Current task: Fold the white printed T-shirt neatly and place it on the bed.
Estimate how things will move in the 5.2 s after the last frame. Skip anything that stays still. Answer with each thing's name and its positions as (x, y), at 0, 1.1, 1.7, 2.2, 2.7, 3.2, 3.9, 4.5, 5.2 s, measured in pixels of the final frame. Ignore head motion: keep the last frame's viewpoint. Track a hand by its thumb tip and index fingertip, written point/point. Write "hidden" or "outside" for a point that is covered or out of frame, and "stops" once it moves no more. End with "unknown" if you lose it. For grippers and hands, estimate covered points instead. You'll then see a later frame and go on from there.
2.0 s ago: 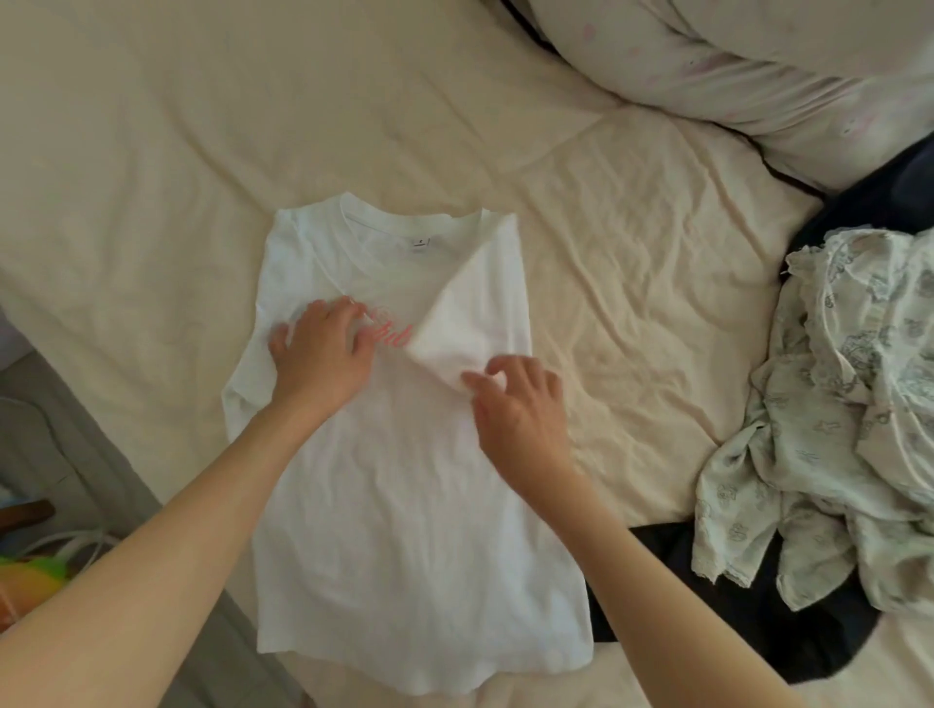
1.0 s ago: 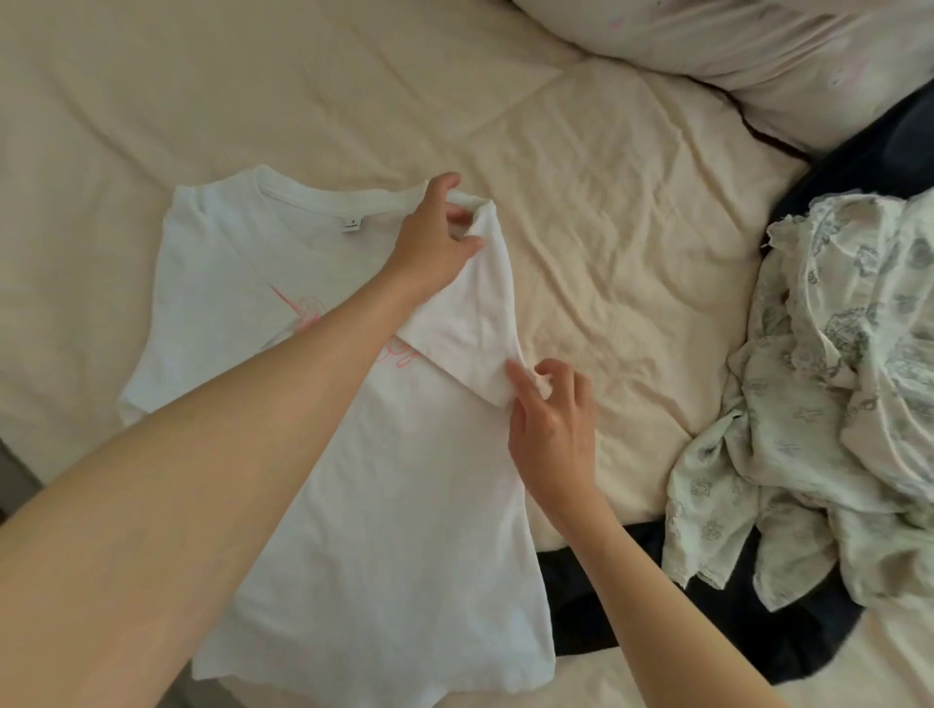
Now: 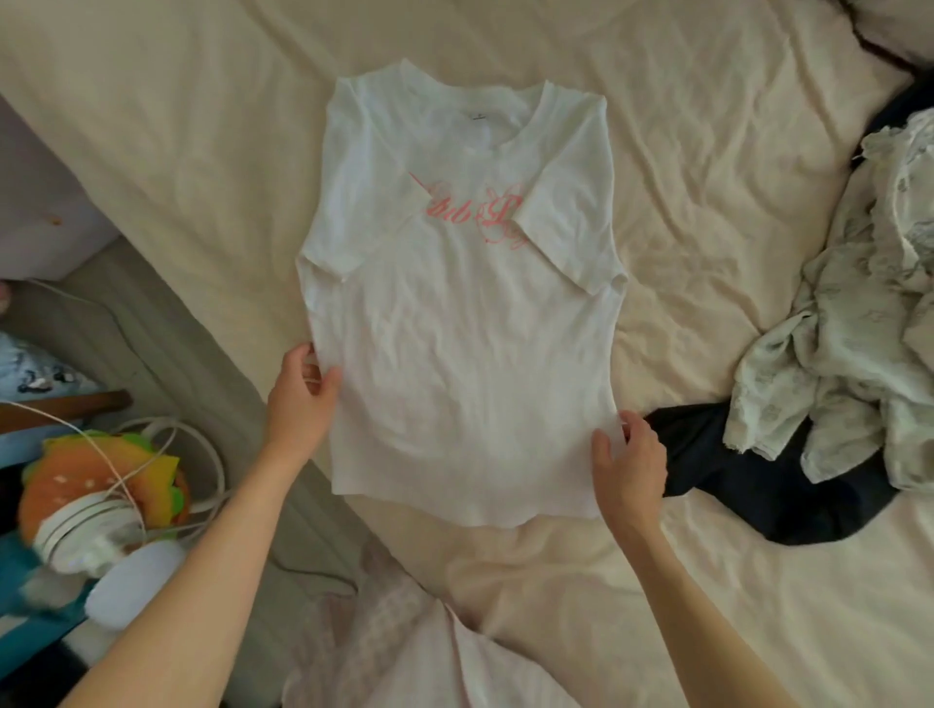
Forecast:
white T-shirt with pink print: (467, 299) (472, 322) (471, 203) (473, 201) (556, 219) (561, 231) (564, 237) (558, 278) (547, 284)
left hand: (336, 363)/(315, 344) (279, 459)/(294, 463) (305, 117)/(310, 123) (317, 268)/(319, 274) (544, 227)/(526, 218) (486, 357)/(511, 323) (487, 319)/(497, 317) (509, 229)/(482, 203) (489, 261)/(475, 265)
right hand: (602, 429)/(624, 410) (671, 447)/(658, 446) (671, 148)/(659, 158) (610, 293)/(617, 287) (662, 305)/(644, 311) (626, 301)/(631, 295) (616, 315)/(617, 325) (679, 249)/(679, 253) (630, 259)/(619, 279)

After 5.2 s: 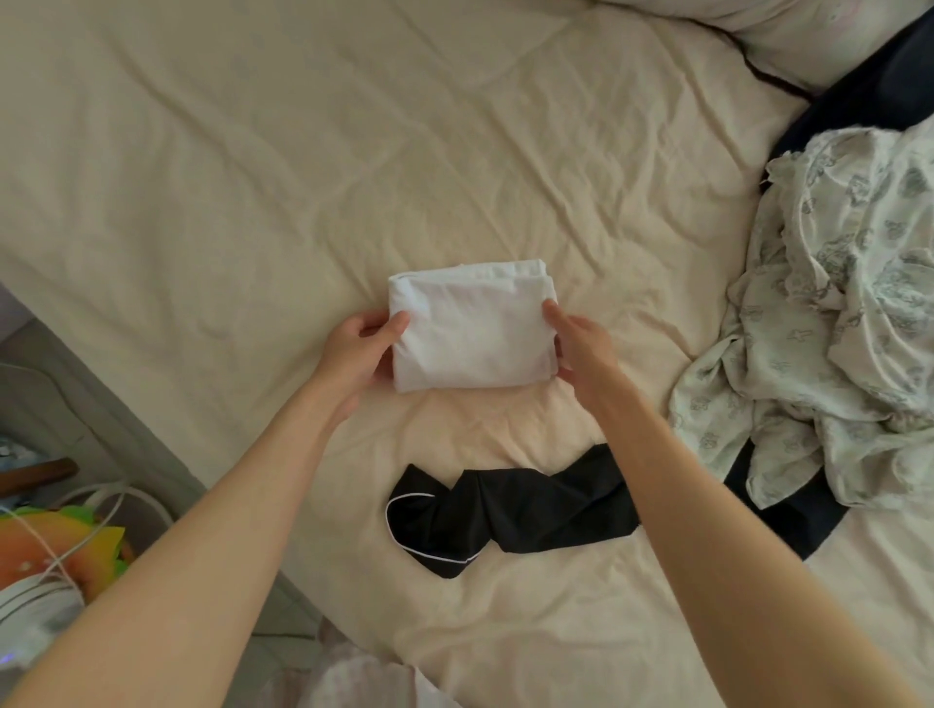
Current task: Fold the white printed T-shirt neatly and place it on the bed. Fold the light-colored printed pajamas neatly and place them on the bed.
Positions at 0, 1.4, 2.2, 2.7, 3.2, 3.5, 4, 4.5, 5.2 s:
white T-shirt with pink print: (473, 327) outside outside outside outside outside outside outside hidden
left hand: (403, 313)/(396, 314) outside outside outside outside outside outside outside outside
right hand: (546, 300)/(543, 318) outside outside outside outside outside outside outside outside

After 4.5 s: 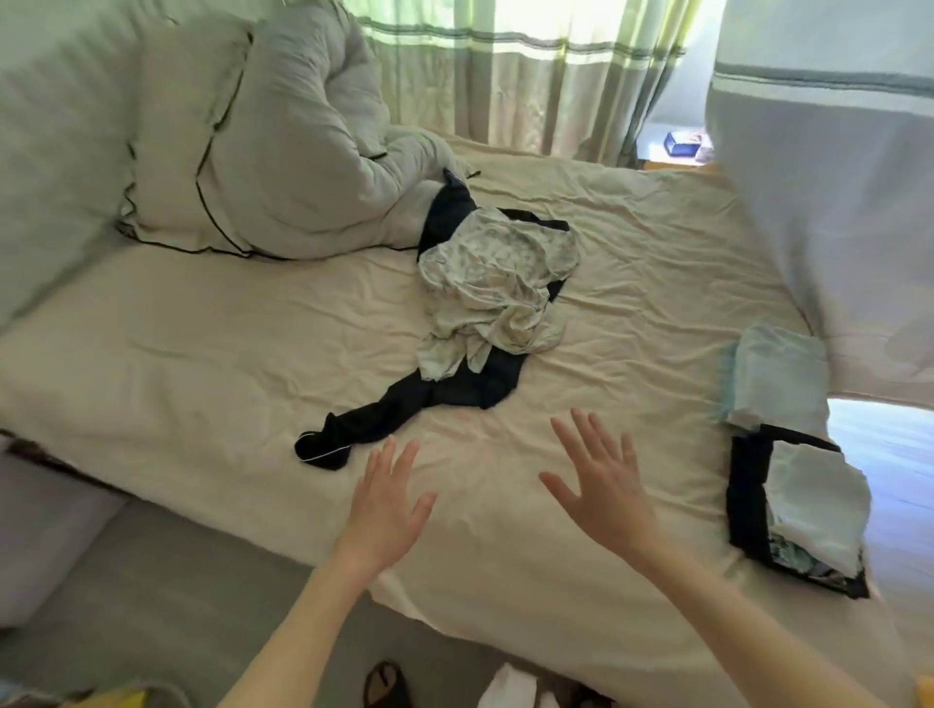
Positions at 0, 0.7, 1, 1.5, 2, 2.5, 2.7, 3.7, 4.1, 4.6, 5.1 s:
light printed pajama shirt: (499, 267) (499, 267) (499, 267) (492, 269) (490, 263) (461, 261) (447, 272) (331, 252) (290, 256) (350, 255) (342, 294)
left hand: (440, 479)/(410, 427) (343, 350)/(344, 313) (405, 363)/(410, 338) (426, 377)/(435, 360) (420, 357)/(427, 340) (432, 301)/(425, 292) (408, 289)/(411, 291) (221, 67)/(222, 65) (261, 43)/(260, 29) (293, 151)/(288, 130) (248, 144)/(266, 159)
right hand: (542, 469)/(554, 429) (449, 325)/(462, 291) (477, 320)/(486, 304) (481, 290)/(482, 297) (481, 305)/(477, 305) (443, 286)/(437, 284) (418, 272)/(413, 274) (382, 101)/(387, 103) (231, 117)/(270, 94) (313, 76)/(291, 63) (364, 191)/(373, 193)

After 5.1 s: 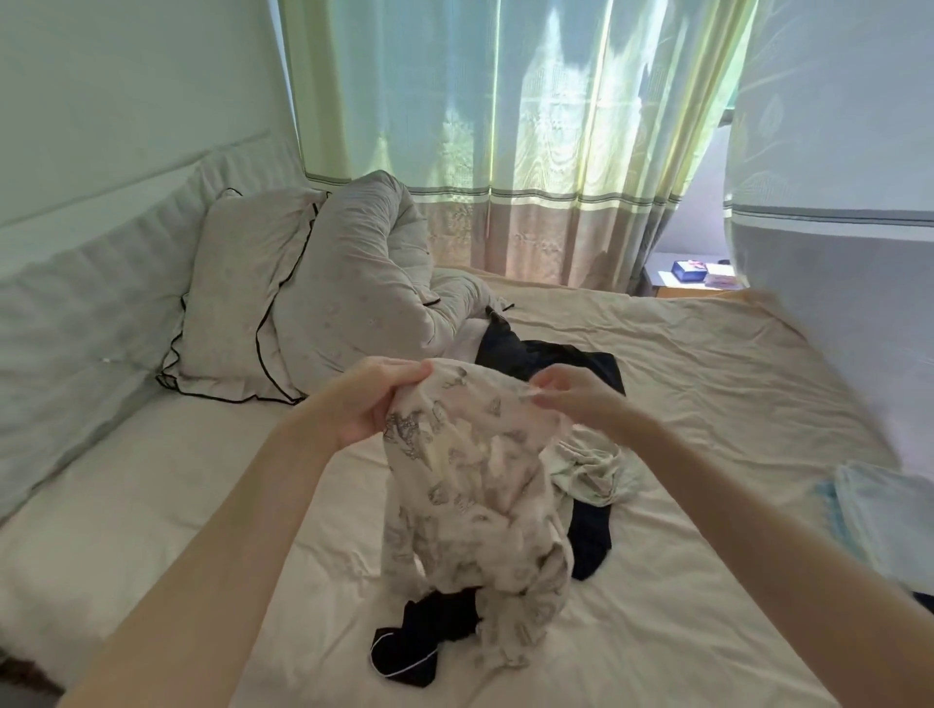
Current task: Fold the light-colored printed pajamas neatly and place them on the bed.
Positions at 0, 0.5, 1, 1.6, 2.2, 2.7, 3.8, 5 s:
light printed pajama shirt: (474, 489) (464, 509) (493, 485) (489, 400) (480, 399) (476, 438) (450, 430) (314, 640)
left hand: (432, 368)/(453, 383) (452, 420)/(454, 396) (376, 378)/(403, 378) (348, 227)/(351, 212) (344, 264)/(359, 272) (377, 316)/(382, 301) (292, 252)/(300, 264) (39, 617)/(13, 673)
right hand: (528, 395)/(530, 392) (494, 388)/(493, 393) (537, 355)/(533, 343) (612, 235)/(596, 227) (582, 239)/(565, 238) (568, 262)/(555, 278) (562, 309)/(522, 278) (418, 419)/(451, 425)

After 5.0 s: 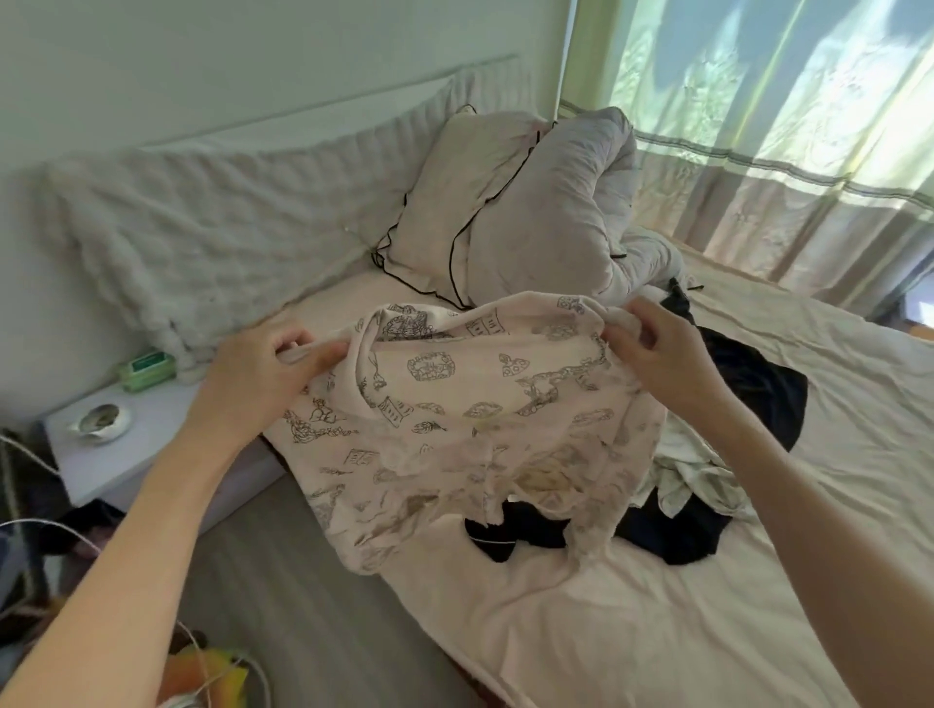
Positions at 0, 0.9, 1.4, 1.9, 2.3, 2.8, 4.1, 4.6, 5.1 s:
light printed pajama shirt: (474, 438) (431, 422) (443, 441) (442, 441) (443, 440) (447, 445) (430, 451) (423, 444) (414, 439)
left hand: (350, 335)/(323, 364) (369, 300)/(351, 328) (400, 347)/(391, 340) (400, 353)/(402, 351) (395, 356)/(392, 357) (337, 414)/(325, 421) (321, 416)/(321, 419) (306, 392)/(306, 398) (278, 405)/(271, 413)
right hand: (599, 322)/(624, 339) (475, 296)/(489, 309) (460, 349)/(473, 341) (472, 346)/(468, 350) (468, 352)/(475, 344) (398, 460)/(401, 446) (392, 481)/(399, 458) (339, 427)/(334, 435) (340, 439)/(331, 436)

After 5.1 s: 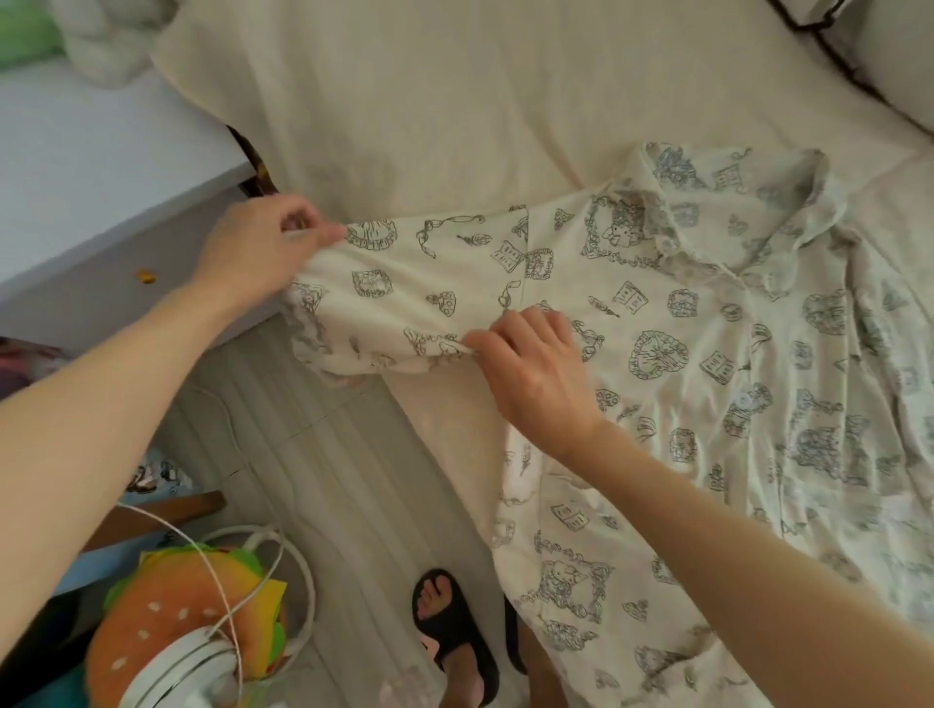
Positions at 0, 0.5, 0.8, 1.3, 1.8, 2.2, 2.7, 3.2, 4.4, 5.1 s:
light printed pajama shirt: (730, 431) (735, 446) (735, 446) (747, 459) (887, 489) (845, 481) (701, 456) (723, 458) (734, 443) (712, 447)
left hand: (345, 222)/(325, 236) (545, 427)/(561, 373) (590, 482)/(593, 411) (866, 650)/(850, 579) outside/(913, 585) outside (720, 480)/(685, 460) (916, 283)/(921, 294) (916, 242)/(893, 235) (840, 249)/(820, 253)
right hand: (500, 349)/(481, 341) (632, 471)/(625, 427) (907, 549)/(921, 519) outside outside outside outside/(860, 461) (928, 405)/(873, 402) outside (908, 432)/(904, 428)

